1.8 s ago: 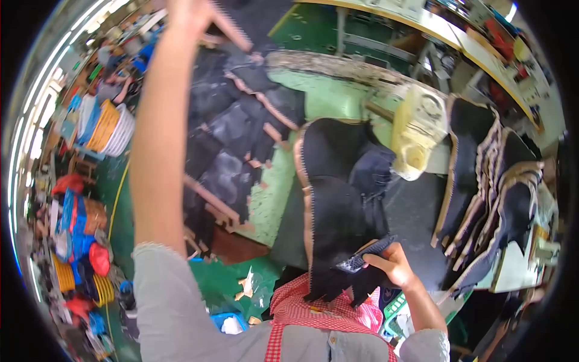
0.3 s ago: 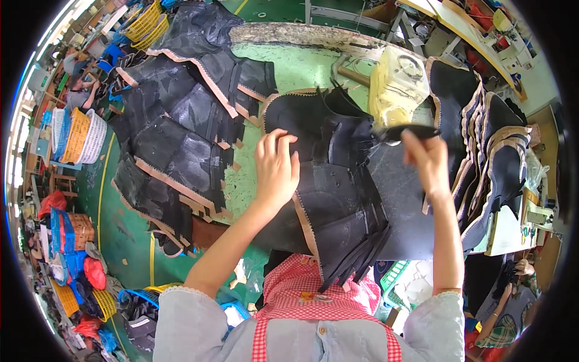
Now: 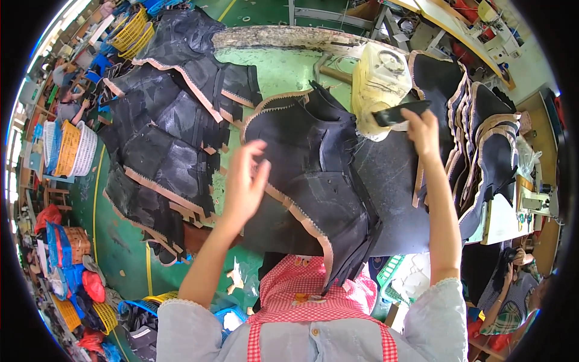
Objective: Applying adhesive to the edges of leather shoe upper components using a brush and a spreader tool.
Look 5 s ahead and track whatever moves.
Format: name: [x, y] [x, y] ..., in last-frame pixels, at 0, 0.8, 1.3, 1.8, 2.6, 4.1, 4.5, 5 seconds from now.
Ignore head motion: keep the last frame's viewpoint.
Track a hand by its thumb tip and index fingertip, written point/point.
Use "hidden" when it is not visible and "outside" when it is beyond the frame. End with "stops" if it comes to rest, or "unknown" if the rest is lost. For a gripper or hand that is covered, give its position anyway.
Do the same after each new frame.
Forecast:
black glue brush: [400, 113] [280, 124] [309, 178] [386, 112] [295, 102] [333, 149] [369, 209] [403, 120]
black leather upper with tan trim: [312, 176] [318, 179] [314, 176] [315, 177] [325, 179] [308, 180] [310, 185] [313, 181]
left hand: [266, 162]/[258, 144] [251, 157]/[252, 165] [241, 156]/[245, 163] [251, 129]/[250, 131] [256, 130]/[254, 131] [272, 187]/[269, 189] [273, 196]/[266, 188] [282, 199]/[276, 181]
right hand: [405, 112]/[407, 119] [279, 132]/[277, 127] [321, 175]/[316, 166] [393, 112]/[399, 111] [297, 111]/[297, 106] [336, 161]/[339, 157] [378, 199]/[374, 196] [404, 116]/[408, 128]

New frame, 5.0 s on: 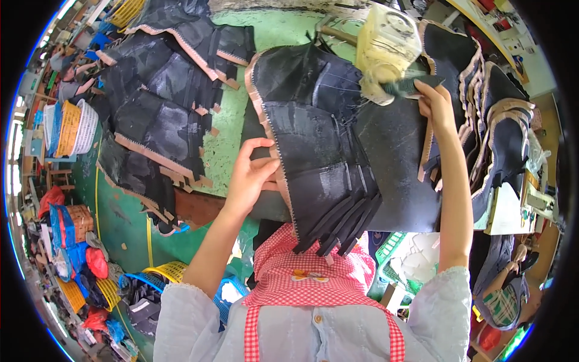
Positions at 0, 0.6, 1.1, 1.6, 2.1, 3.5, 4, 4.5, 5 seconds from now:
black glue brush: [412, 86] [331, 228] [364, 140] [367, 162] [395, 76] [312, 82] [394, 75] [388, 105] [424, 111]
black leather upper with tan trim: [312, 145] [315, 143] [315, 140] outside [168, 73] stops
black leather upper with tan trim: hidden hidden hidden [317, 131] [317, 131] [315, 142] [307, 138] [306, 136] [313, 133]
left hand: [277, 161]/[271, 143] [280, 162]/[274, 144] [255, 136]/[261, 129] outside [143, 47]/[143, 29] [270, 93]/[275, 75] [248, 95]/[233, 74] [248, 103]/[233, 85] [243, 115]/[248, 114]
right hand: [413, 81]/[417, 95] [352, 221]/[334, 215] [366, 140]/[365, 141] [372, 160]/[369, 157] [396, 80]/[398, 75] [315, 98]/[314, 93] [396, 75]/[404, 72] [393, 120]/[392, 103] [424, 130]/[426, 107]

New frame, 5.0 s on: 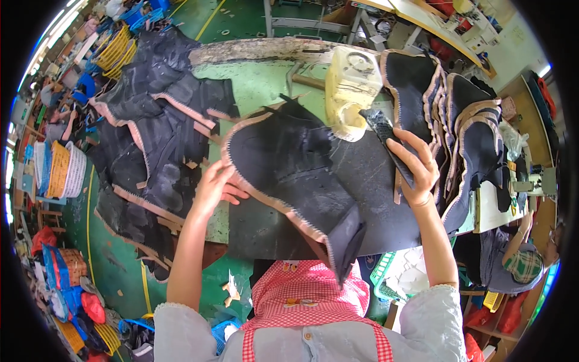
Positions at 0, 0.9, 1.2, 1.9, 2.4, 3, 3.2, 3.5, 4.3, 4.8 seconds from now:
black glue brush: [389, 143] [286, 149] [275, 193] [358, 113] [280, 143] [362, 114] [375, 112] [310, 138] [296, 196] [352, 186]
black leather upper with tan trim: [294, 176] [306, 179] [306, 175] [300, 182] [302, 183] [294, 179] [290, 179] [300, 182] [295, 181] [246, 157]
left hand: [230, 166]/[234, 164] [236, 173]/[240, 178] [236, 173]/[240, 176] [228, 123]/[233, 123] [237, 127]/[234, 110] [225, 121]/[215, 107] [237, 177]/[235, 181] [259, 199]/[260, 203] [259, 200]/[266, 201] [212, 129]/[212, 131]
right hand: [391, 160]/[390, 140] [288, 152]/[283, 143] [282, 177]/[280, 170] [368, 113]/[379, 115] [289, 151]/[286, 145] [362, 115]/[364, 109] [379, 110]/[384, 117] [316, 147]/[327, 148] [309, 198]/[302, 191] [356, 188]/[351, 184]

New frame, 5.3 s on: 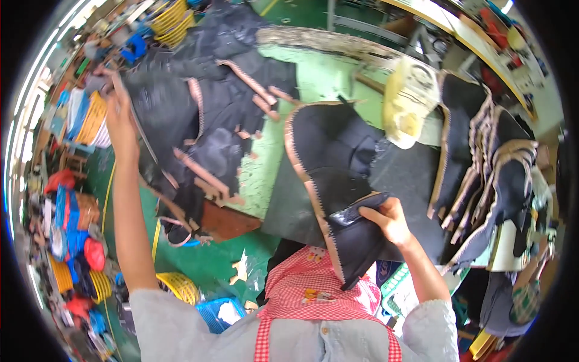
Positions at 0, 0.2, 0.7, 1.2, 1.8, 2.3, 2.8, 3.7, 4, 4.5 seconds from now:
black glue brush: [359, 209] [392, 184] [418, 123] [376, 128] [423, 128] [425, 124] [338, 118] [417, 121] [415, 119] [420, 124]
black leather upper with tan trim: [161, 118] [167, 132] stops
black leather upper with tan trim: [337, 181] [337, 181] [337, 181] [333, 189] [332, 191] [327, 184] [347, 189] [342, 184] stops
left hand: [124, 97]/[125, 92] [147, 140]/[150, 138] [304, 118]/[314, 107] [350, 113]/[350, 116] [349, 119]/[345, 116] [293, 111]/[295, 101] [293, 156]/[279, 139] [285, 129]/[284, 133] [287, 138]/[286, 140] [290, 135]/[289, 137]
right hand: [363, 212]/[358, 208] [397, 190]/[390, 178] [425, 125]/[426, 127] [378, 136]/[378, 130] [429, 133]/[430, 126] [430, 122]/[432, 130] [339, 120]/[342, 118] [420, 125]/[422, 123] [417, 123]/[418, 118] [426, 124]/[428, 129]

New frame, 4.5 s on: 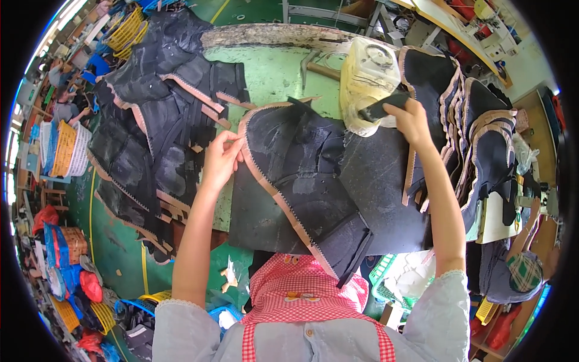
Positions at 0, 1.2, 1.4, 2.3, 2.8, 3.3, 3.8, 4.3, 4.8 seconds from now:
black glue brush: [383, 107] [382, 106] [395, 112] [329, 181] [348, 219] [334, 248] [367, 214] [399, 181] [416, 193]
black leather upper with tan trim: [303, 183] [302, 156] [308, 162] [301, 166] [302, 167] [308, 164] [308, 160] [181, 60] [181, 60]
left hand: [244, 140]/[244, 141] [246, 101]/[241, 101] [258, 127]/[253, 123] [283, 186]/[278, 164] [281, 188]/[274, 166] [283, 182]/[276, 160] [269, 113]/[272, 85] [178, 35]/[172, 3] [354, 81]/[371, 38]
right hand: [389, 106]/[392, 111] [384, 110]/[389, 105] [393, 113]/[397, 121] [337, 183]/[333, 174] [358, 219]/[349, 210] [356, 245]/[338, 237] [369, 218]/[362, 211] [400, 185]/[397, 177] [423, 196]/[418, 190]

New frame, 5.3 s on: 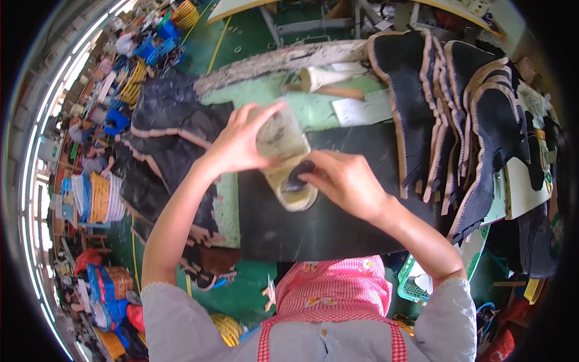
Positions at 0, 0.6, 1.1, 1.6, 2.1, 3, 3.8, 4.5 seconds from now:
yellowish plastic glue pot: [285, 154] [289, 157] [289, 153] [288, 151] [290, 152] [221, 178] [238, 266] [252, 219]
white cone-shaped lid: [324, 78] [322, 84] [325, 116] [290, 172] [286, 178] [176, 177] [230, 272] [245, 216]
left hand: [275, 162]/[284, 103] [282, 170]/[284, 111] [280, 161]/[280, 105] [284, 157]/[281, 103] [279, 153]/[280, 101] [166, 203]/[157, 178] [224, 279]/[212, 271] [226, 270]/[226, 266]
right hand: [312, 175]/[314, 162] [335, 65]/[336, 74] [350, 89]/[337, 75] [299, 164]/[287, 155] [286, 172]/[273, 170] [342, 206]/[330, 211] [231, 261]/[237, 265] [262, 191]/[273, 195]

